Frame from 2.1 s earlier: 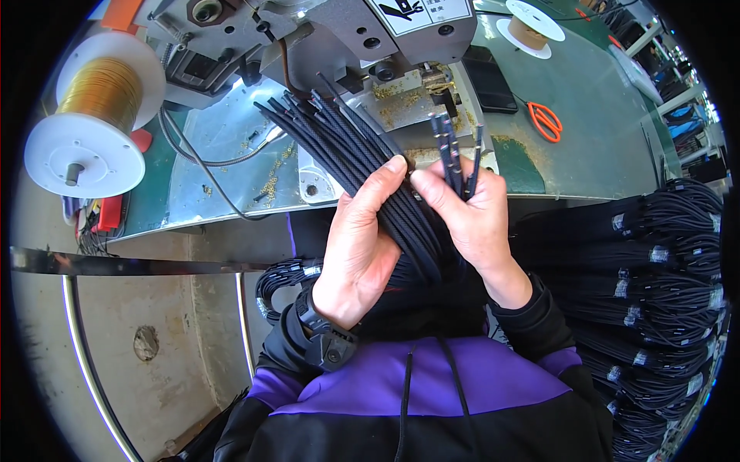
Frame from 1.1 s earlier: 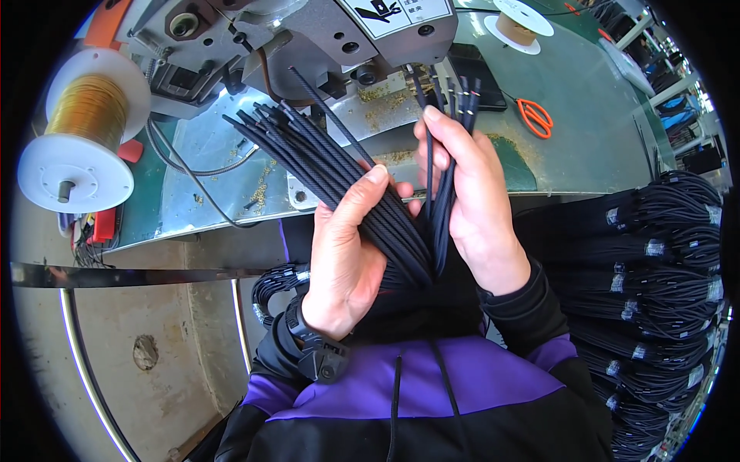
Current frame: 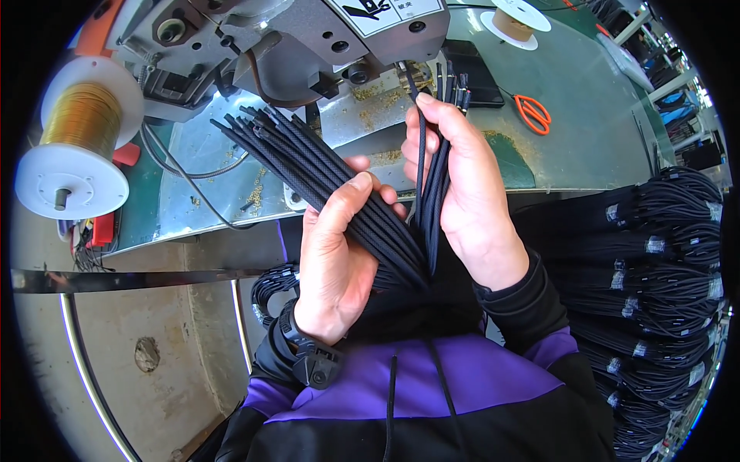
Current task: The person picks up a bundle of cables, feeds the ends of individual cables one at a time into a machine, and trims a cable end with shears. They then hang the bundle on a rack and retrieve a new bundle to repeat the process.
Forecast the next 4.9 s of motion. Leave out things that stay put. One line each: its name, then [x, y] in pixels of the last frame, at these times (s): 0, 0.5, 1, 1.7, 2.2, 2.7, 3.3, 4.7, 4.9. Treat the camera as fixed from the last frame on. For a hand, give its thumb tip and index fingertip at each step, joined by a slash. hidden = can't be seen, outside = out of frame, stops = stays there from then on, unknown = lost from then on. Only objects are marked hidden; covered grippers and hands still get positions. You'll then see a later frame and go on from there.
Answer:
bundle of black cords: [347, 196] [365, 193] [365, 193] [362, 194] [352, 201] [375, 192] [356, 190] [357, 244] [336, 252]
left hand: [360, 177]/[361, 167] [402, 186]/[405, 178] [400, 186]/[399, 179] [399, 183]/[395, 169] [382, 184]/[382, 172] [412, 177]/[411, 167] [384, 174]/[384, 167] [285, 174]/[299, 178] [255, 177]/[285, 172]
right hand: [427, 99]/[410, 123] [398, 161]/[400, 166] [424, 149]/[415, 165] [412, 131]/[401, 151] [432, 108]/[416, 134] [417, 134]/[407, 154] [423, 91]/[409, 116] [438, 294]/[436, 242] [373, 303]/[368, 249]

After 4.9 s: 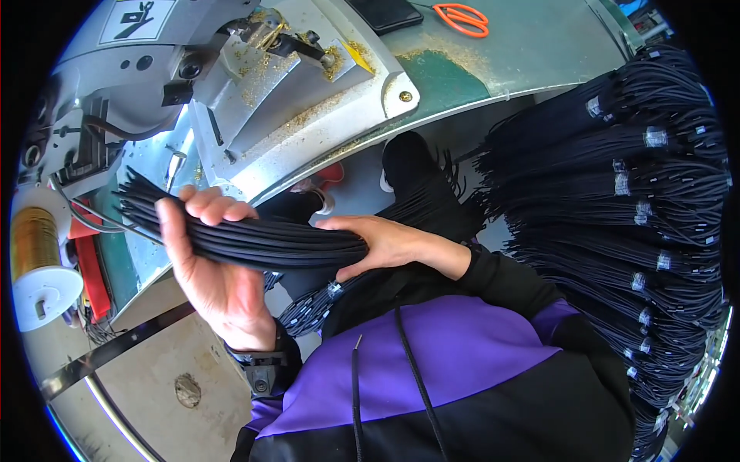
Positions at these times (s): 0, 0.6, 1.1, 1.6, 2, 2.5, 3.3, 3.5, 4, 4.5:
bundle of black cords: [275, 244] [255, 299] [284, 246] [276, 209] [258, 189] [243, 196] [244, 187] [233, 189] [267, 186] [236, 186]
left hand: [156, 213]/[177, 195] [245, 326]/[252, 270] [299, 301]/[324, 252] [254, 246]/[275, 206] [284, 182]/[297, 168] [267, 168]/[277, 156] [275, 168]/[281, 155] [253, 167]/[260, 153] [318, 168]/[323, 156] [260, 163]/[269, 154]
right hand: [346, 278]/[324, 222] [356, 325]/[340, 291] [375, 308]/[364, 284] [373, 300]/[356, 266] [301, 168]/[301, 150] [304, 66]/[309, 107] [282, 58]/[288, 91] [271, 39]/[270, 70] [291, 96]/[301, 124] [272, 43]/[272, 76]

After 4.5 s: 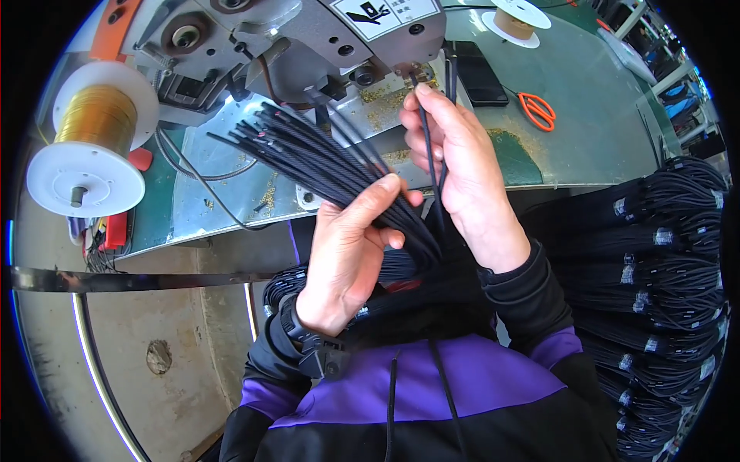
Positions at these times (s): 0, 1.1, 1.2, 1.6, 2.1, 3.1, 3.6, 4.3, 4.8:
bundle of black cords: [353, 187] [374, 196] [374, 196] [364, 186] [351, 186] [347, 184] [341, 188] [376, 194] [346, 190]
left hand: [387, 178]/[389, 174] [419, 196]/[419, 191] [418, 195]/[418, 189] [406, 184]/[409, 180] [381, 171]/[388, 172] [376, 184]/[368, 163] [365, 184]/[374, 174] [420, 200]/[426, 195] [378, 179]/[383, 173]
right hand: [424, 90]/[412, 114] [422, 124]/[411, 151] [430, 120]/[417, 146] [423, 97]/[411, 128] [423, 86]/[411, 112] [517, 179]/[516, 199] [453, 134]/[444, 181] [420, 145]/[413, 169] [425, 87]/[412, 110]

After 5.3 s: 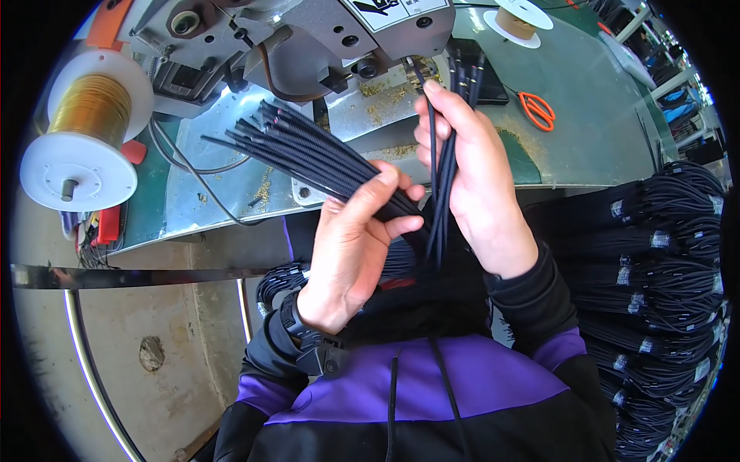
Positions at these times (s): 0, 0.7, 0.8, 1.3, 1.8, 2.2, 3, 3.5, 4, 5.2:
bundle of black cords: [353, 182] [350, 180] [351, 182] [359, 186] [372, 189] [358, 181] [368, 187] [341, 177] [359, 192] [375, 185]
left hand: [393, 176]/[395, 170] [386, 175]/[394, 171] [386, 176]/[393, 172] [398, 181]/[402, 176] [417, 191]/[421, 185] [394, 177]/[402, 172] [411, 188]/[416, 185] [369, 168]/[373, 157] [402, 187]/[408, 183] [412, 188]/[416, 179]

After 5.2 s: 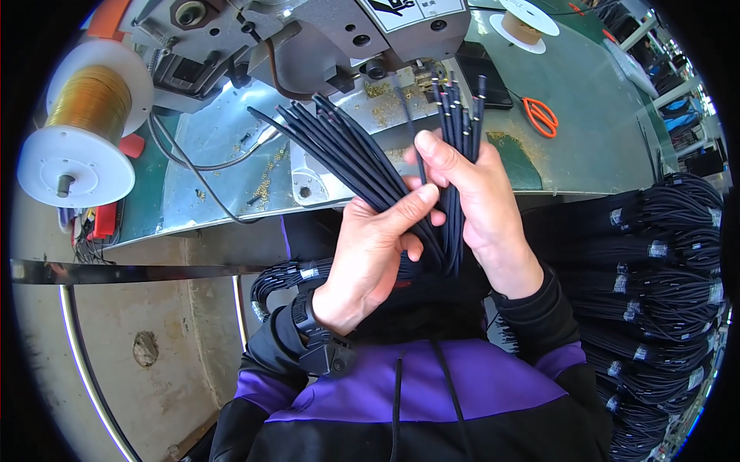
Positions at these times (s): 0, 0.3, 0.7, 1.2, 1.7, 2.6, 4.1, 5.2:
bundle of black cords: [379, 187] [366, 186] [381, 187] [351, 177] [372, 187] [361, 192] [349, 189] [376, 202]
left hand: [417, 192]/[421, 183] [405, 182]/[409, 171] [423, 192]/[424, 183] [374, 170]/[384, 162] [408, 187]/[416, 176] [390, 184]/[399, 174] [361, 180]/[383, 174] [405, 220]/[415, 203]
right hand: [435, 125]/[424, 149] [456, 108]/[441, 133] [432, 132]/[419, 153] [446, 96]/[433, 115] [451, 129]/[437, 143] [454, 106]/[435, 122] [642, 185]/[623, 158] [388, 299]/[401, 296]

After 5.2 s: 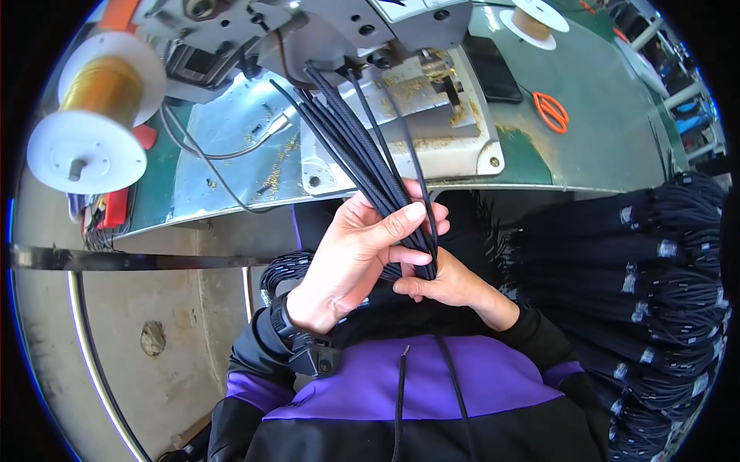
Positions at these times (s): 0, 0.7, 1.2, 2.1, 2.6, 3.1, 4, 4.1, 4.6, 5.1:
bundle of black cords: [385, 191] [375, 178] [388, 197] [373, 186] [388, 190] [375, 191] [368, 176] [374, 183] [360, 176] [398, 201]
left hand: [413, 207]/[423, 190] [408, 184]/[415, 177] [441, 220]/[442, 210] [393, 184]/[412, 179] [418, 193]/[431, 187] [409, 189]/[417, 179] [401, 178]/[409, 171] [403, 181]/[412, 176] [390, 171]/[404, 170] [433, 206]/[445, 202]
right hand: [395, 289]/[409, 287] [457, 111]/[443, 150] [437, 128]/[420, 164] [444, 108]/[435, 151] [433, 103]/[416, 137] [457, 94]/[443, 123] [445, 72]/[426, 100] [436, 87]/[418, 116] [444, 75]/[430, 101] [435, 119]/[426, 150]

